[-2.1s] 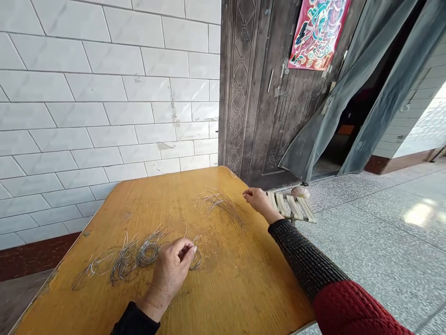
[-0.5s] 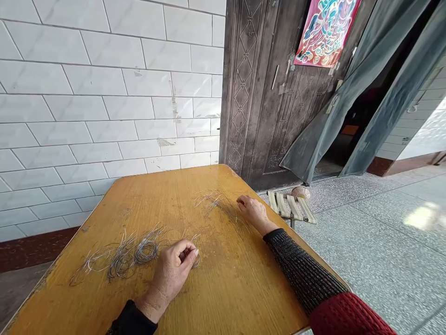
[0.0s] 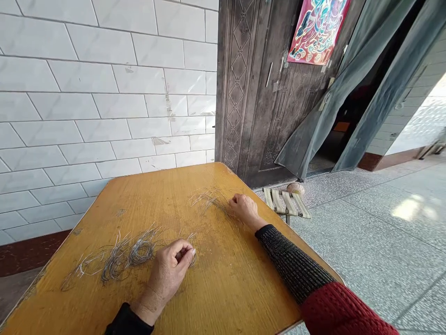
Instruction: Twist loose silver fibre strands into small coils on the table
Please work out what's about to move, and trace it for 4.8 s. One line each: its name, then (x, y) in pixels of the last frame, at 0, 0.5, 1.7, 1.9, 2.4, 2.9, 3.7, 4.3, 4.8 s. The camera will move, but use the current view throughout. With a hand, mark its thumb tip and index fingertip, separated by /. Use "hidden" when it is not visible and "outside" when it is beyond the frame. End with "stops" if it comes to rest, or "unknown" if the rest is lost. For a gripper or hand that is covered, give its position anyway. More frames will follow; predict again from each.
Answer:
thin silver fibre strand: hidden (232, 196) (228, 193) (233, 187) (201, 247) (194, 247) (188, 238) (190, 234) (191, 234)
left hand: (192, 251)/(192, 261) (192, 251)/(191, 261) (191, 252)/(191, 262) (192, 252)/(192, 262) (183, 238)/(190, 242) (196, 250)/(197, 242) (189, 241)/(186, 239) (186, 239)/(186, 237) (189, 243)/(193, 233)
right hand: (233, 202)/(233, 205) (233, 195)/(233, 202) (230, 197)/(227, 197) (236, 188)/(232, 188) (201, 245)/(201, 253) (196, 246)/(197, 250) (195, 239)/(193, 244) (199, 230)/(198, 228) (198, 239)/(195, 244)

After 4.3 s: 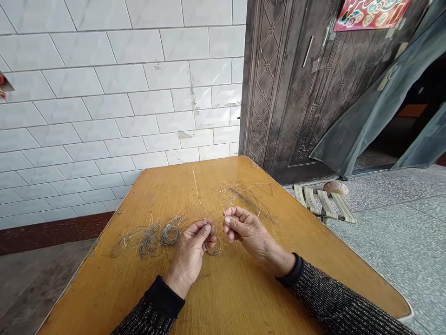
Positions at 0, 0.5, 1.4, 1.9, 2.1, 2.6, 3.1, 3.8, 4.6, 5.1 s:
thin silver fibre strand: (215, 221) (217, 222) (218, 229) (221, 232) (223, 231) (222, 235) (223, 235) (219, 231) (220, 224) (219, 225)
left hand: (212, 226)/(212, 224) (215, 230)/(218, 222) (218, 235)/(227, 236) (221, 236)/(226, 246) (222, 235)/(225, 248) (226, 240)/(228, 256) (227, 241)/(228, 256) (217, 233)/(220, 237) (217, 234)/(217, 233) (218, 237)/(216, 232)
right hand: (225, 218)/(224, 217) (223, 227)/(220, 232) (227, 232)/(221, 233) (226, 229)/(220, 218) (226, 232)/(222, 228) (224, 235)/(222, 226) (221, 233)/(224, 230) (219, 239)/(217, 226) (226, 227)/(224, 227) (225, 230)/(223, 230)

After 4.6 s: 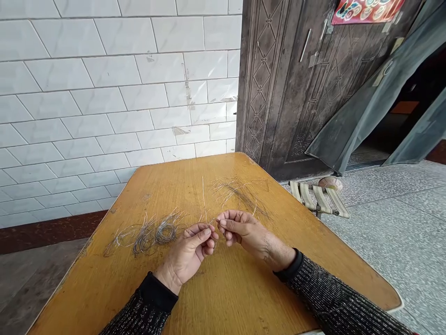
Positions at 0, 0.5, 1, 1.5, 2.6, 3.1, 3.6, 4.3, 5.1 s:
thin silver fibre strand: (214, 221) (213, 223) (214, 222) (215, 221) (215, 230) (215, 231) (217, 226) (215, 228) (213, 224)
left hand: (212, 231)/(212, 231) (212, 235)/(211, 230) (212, 239)/(208, 235) (213, 236)/(211, 233) (218, 237)/(222, 236) (219, 239)/(221, 240) (218, 236)/(218, 234) (216, 231)/(218, 242) (212, 228)/(212, 229)
right hand: (220, 224)/(218, 225) (219, 227)/(217, 227) (222, 228)/(221, 229) (222, 224)/(221, 227) (218, 229)/(220, 232) (220, 226)/(218, 222) (224, 222)/(218, 214) (223, 230)/(213, 223) (221, 225)/(213, 220)

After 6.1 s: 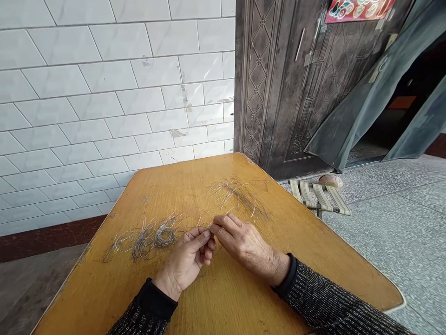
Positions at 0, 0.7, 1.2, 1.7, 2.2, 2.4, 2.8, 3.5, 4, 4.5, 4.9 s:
thin silver fibre strand: (210, 228) (211, 226) (211, 225) (214, 225) (208, 218) (205, 226) (206, 226) (207, 231) (207, 228) stops
left hand: (212, 233)/(211, 239) (206, 228)/(206, 230) (205, 227)/(206, 228) (212, 234)/(212, 233) (203, 226)/(203, 225) (200, 226)/(200, 224) (204, 226)/(203, 227) (207, 229)/(205, 232) (204, 225)/(203, 229) (203, 227)/(205, 225) (208, 230)/(210, 229)
right hand: (217, 236)/(211, 231) (220, 228)/(213, 219) (215, 225)/(217, 232) (223, 227)/(220, 228) (221, 220)/(217, 222) (210, 235)/(212, 234) (211, 232)/(212, 234) (211, 237)/(212, 249) (213, 229)/(212, 230) (212, 227)/(214, 233) (214, 230)/(214, 226)

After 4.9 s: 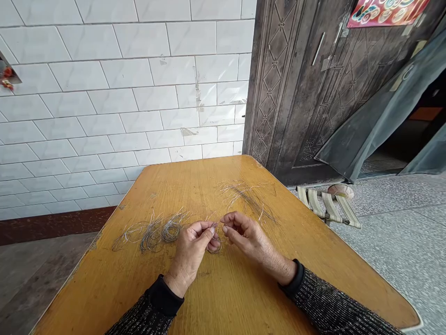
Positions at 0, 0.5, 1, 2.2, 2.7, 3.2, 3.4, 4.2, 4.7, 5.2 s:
left hand: (216, 228)/(218, 228) (217, 229)/(218, 232) (214, 225)/(216, 225) (218, 229)/(220, 230) (222, 235)/(223, 241) (222, 234)/(223, 240) (221, 232)/(221, 237) (218, 230)/(219, 235) (218, 230)/(218, 234) (213, 225)/(216, 227)
right hand: (223, 229)/(222, 225) (225, 230)/(223, 235) (224, 222)/(223, 225) (229, 224)/(225, 224) (235, 225)/(228, 220) (232, 225)/(235, 228) (230, 224)/(237, 230) (232, 220)/(241, 227) (230, 222)/(243, 228) (230, 220)/(240, 234)

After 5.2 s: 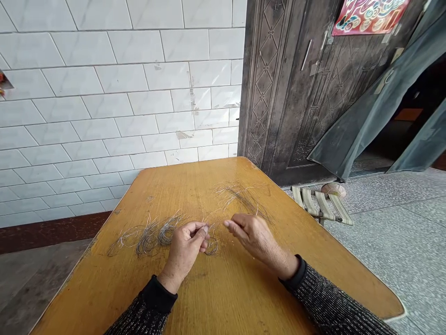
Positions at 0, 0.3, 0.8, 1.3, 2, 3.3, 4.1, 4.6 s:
thin silver fibre strand: (216, 225) (214, 222) (216, 222) (218, 223) (213, 237) hidden hidden hidden
left hand: (209, 227)/(212, 228) (207, 222)/(212, 224) (211, 228)/(212, 229) (212, 228)/(214, 233) (205, 239)/(209, 234) (209, 232)/(207, 242) (212, 234)/(209, 243) (212, 235)/(210, 244)
right hand: (226, 221)/(236, 235) (219, 230)/(230, 242) (221, 228)/(229, 238) (222, 226)/(226, 231) (221, 236)/(223, 240) (259, 194)/(256, 191) (257, 186)/(257, 185) (259, 186)/(260, 185)

